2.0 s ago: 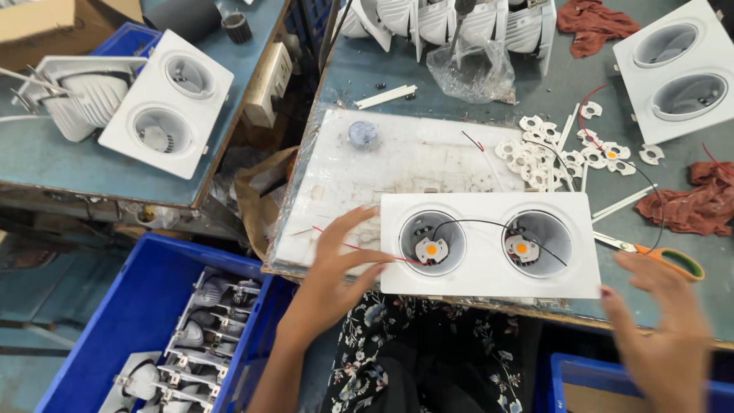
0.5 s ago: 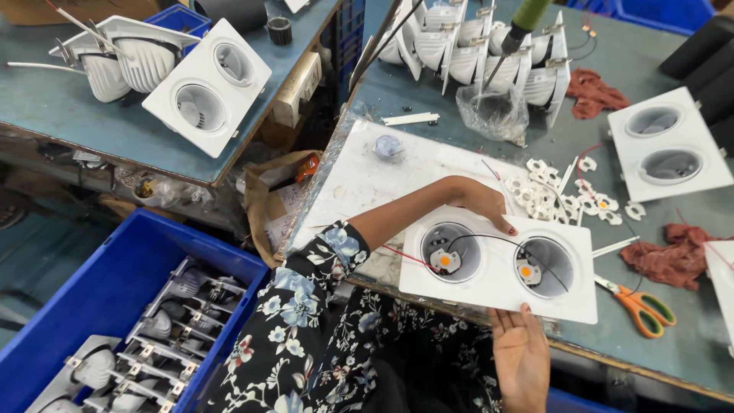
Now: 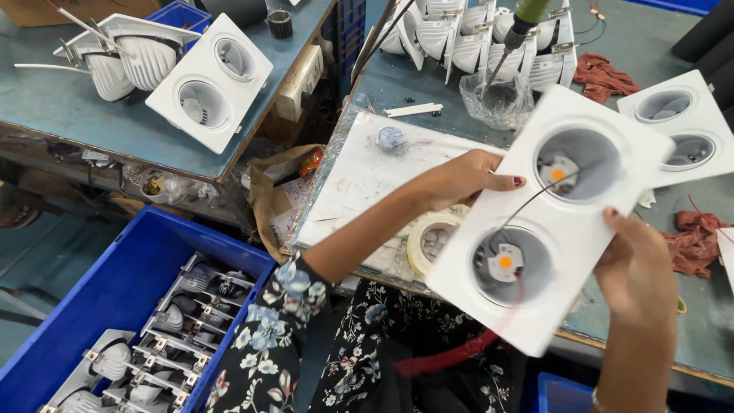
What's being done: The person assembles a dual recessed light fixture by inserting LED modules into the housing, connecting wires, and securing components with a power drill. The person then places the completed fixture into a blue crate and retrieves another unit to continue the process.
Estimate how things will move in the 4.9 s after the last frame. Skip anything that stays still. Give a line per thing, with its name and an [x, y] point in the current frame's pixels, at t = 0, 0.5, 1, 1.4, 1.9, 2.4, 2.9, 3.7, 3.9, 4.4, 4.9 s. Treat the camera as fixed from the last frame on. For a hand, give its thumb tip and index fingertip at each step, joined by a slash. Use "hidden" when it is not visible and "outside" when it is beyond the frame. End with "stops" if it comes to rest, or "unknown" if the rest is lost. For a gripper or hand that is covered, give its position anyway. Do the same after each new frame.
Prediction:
white dual recessed light fixture: [544, 218] [432, 216] [425, 214] [416, 207] [422, 208] [423, 208] [422, 209] stops
black LED wire: [530, 201] [418, 218] [407, 219] [404, 216] [413, 217] [401, 194] [403, 204] stops
red LED wire: [487, 338] [542, 291] [532, 264] [518, 243] [504, 255] [508, 263] stops
left hand: [522, 183]/[524, 189] [399, 215]/[398, 203] [398, 230]/[400, 221] [396, 222]/[396, 213] [415, 235]/[405, 224] [452, 228]/[447, 223] [445, 236]/[442, 224] [441, 237]/[441, 229] [441, 232]/[442, 228] [441, 228]/[442, 229] [443, 225]/[443, 229]
right hand: [613, 213]/[597, 196] [497, 254]/[500, 234] [505, 246]/[494, 241] [510, 238]/[493, 232] [507, 250]/[495, 232] [508, 250]/[491, 241] [508, 249]/[491, 242] [505, 251]/[489, 244] [506, 251]/[489, 245] [507, 251]/[491, 245] [528, 240]/[506, 235]

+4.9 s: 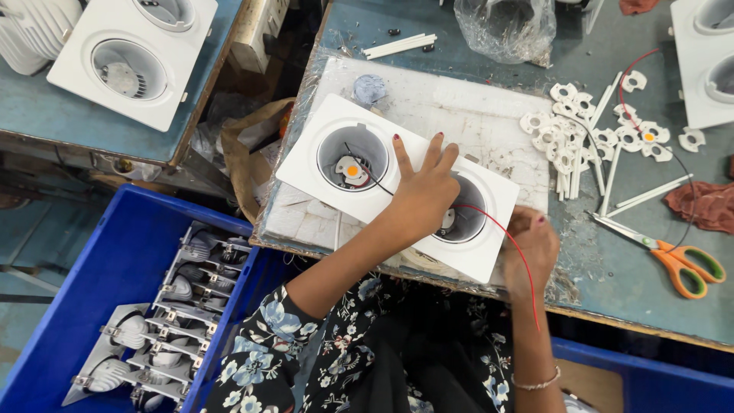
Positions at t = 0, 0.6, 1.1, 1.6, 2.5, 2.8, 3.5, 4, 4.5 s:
green electric screwdriver: outside outside outside outside outside outside [569, 125] [561, 128] [560, 144]
right hand: [542, 216]/[513, 208] [512, 151]/[514, 147] [498, 45]/[495, 40] [468, 41]/[469, 39] outside unknown

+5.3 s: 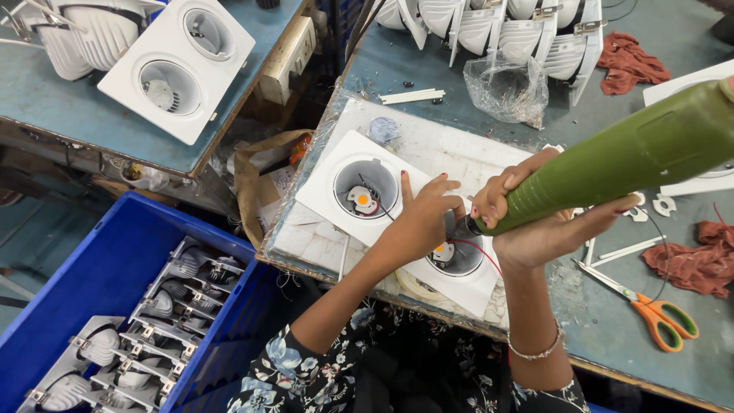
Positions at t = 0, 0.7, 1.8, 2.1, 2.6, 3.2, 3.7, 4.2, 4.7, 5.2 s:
white dual recessed light fixture: [407, 220] [407, 214] [406, 238] [402, 240] [500, 267] stops
green electric screwdriver: [608, 163] [582, 147] [716, 47] [716, 47] [716, 47] [716, 47] [716, 47] hidden hidden hidden
black LED wire: [384, 209] [383, 209] [397, 229] [398, 226] [469, 225] [506, 249] [491, 244] [471, 226] hidden hidden
red LED wire: [491, 259] hidden [505, 296] [508, 316] [366, 357] [363, 268] [355, 259] stops
left hand: [439, 226]/[454, 221] [437, 224]/[459, 220] [390, 287]/[397, 267] [366, 258]/[390, 241] [444, 186]/[452, 198] [406, 226]/[418, 223] [417, 234]/[416, 233] [417, 234]/[416, 231] [412, 230]/[412, 229] [412, 229]/[415, 229]
right hand: [650, 215]/[522, 199] [473, 183]/[491, 178] [486, 166]/[515, 148] [427, 210]/[443, 195] [523, 266]/[516, 234] [499, 278]/[502, 258] [507, 291]/[524, 289] [502, 210]/[481, 206] [454, 261]/[462, 266] [447, 253]/[459, 261]

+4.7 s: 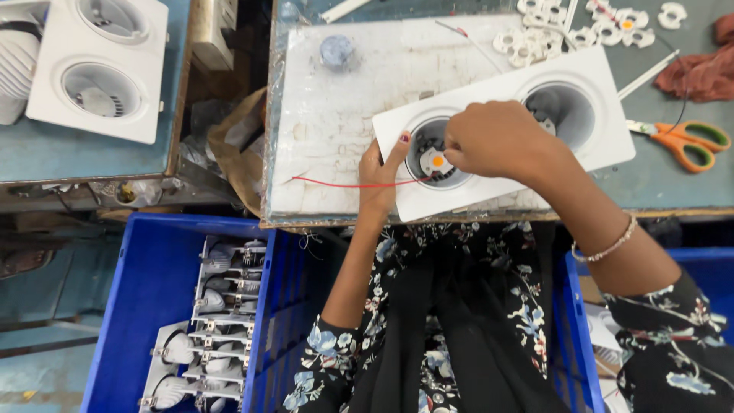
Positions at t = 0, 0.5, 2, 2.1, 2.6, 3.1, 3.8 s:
red LED wire: [358, 186] [358, 186] [432, 129] [454, 100] [431, 146] [433, 150] [424, 146]
left hand: [404, 136]/[406, 138] [404, 135]/[409, 137] [325, 86]/[317, 86] [358, 117]/[364, 119] [407, 151]/[400, 143] [406, 149]/[402, 137] [379, 140]/[383, 119]
right hand: [457, 151]/[467, 154] [447, 147]/[462, 151] [436, 141]/[435, 139] [455, 114]/[448, 114] [455, 158]/[464, 161] [456, 162]/[468, 165] [440, 153]/[445, 148]

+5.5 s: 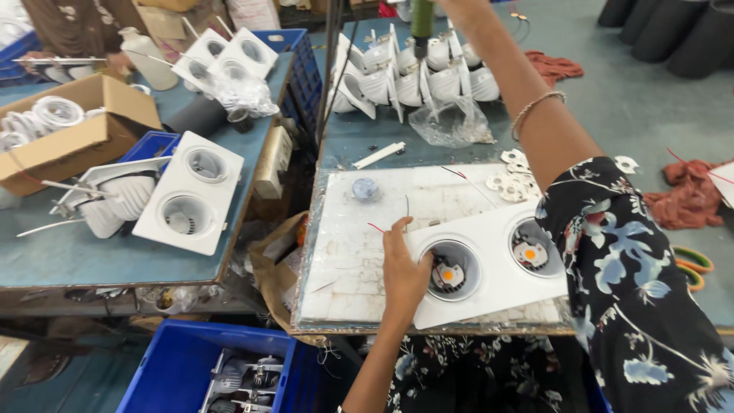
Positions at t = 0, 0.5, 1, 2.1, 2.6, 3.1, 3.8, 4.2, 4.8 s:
green electric screwdriver: hidden [446, 15] [501, 117] [523, 152] [496, 159] [498, 146] [493, 153] [467, 167] [468, 163]
left hand: [428, 254]/[408, 217] [428, 250]/[414, 217] [432, 252]/[418, 221] [434, 249]/[417, 229] [440, 268]/[404, 217] [433, 271]/[400, 213] [429, 269]/[406, 218] stops

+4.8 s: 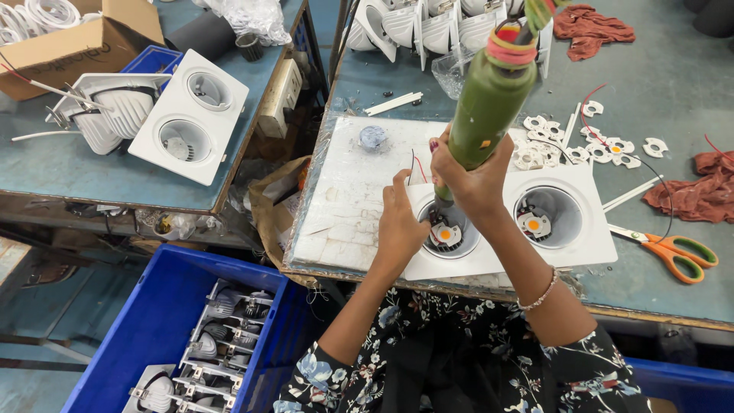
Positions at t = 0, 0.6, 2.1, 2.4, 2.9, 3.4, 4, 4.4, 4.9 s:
green electric screwdriver: [484, 112] [541, 56] hidden outside stops
small black clip: hidden hidden [453, 211] [446, 214] [436, 217] [434, 222] [369, 192] [362, 206] hidden
left hand: [424, 223]/[408, 170] [437, 233]/[428, 233] [450, 211]/[448, 206] [440, 215]/[442, 207] [430, 217]/[433, 210] [428, 220]/[430, 213] [363, 202]/[361, 195] [358, 214]/[355, 212] [386, 222]/[375, 207]
right hand: [435, 146]/[442, 143] [489, 77]/[497, 74] [460, 205]/[454, 204] [454, 213]/[451, 212] [446, 217]/[442, 212] [441, 220]/[441, 223] [460, 188]/[463, 174] [493, 180]/[495, 179] [491, 179]/[496, 182]

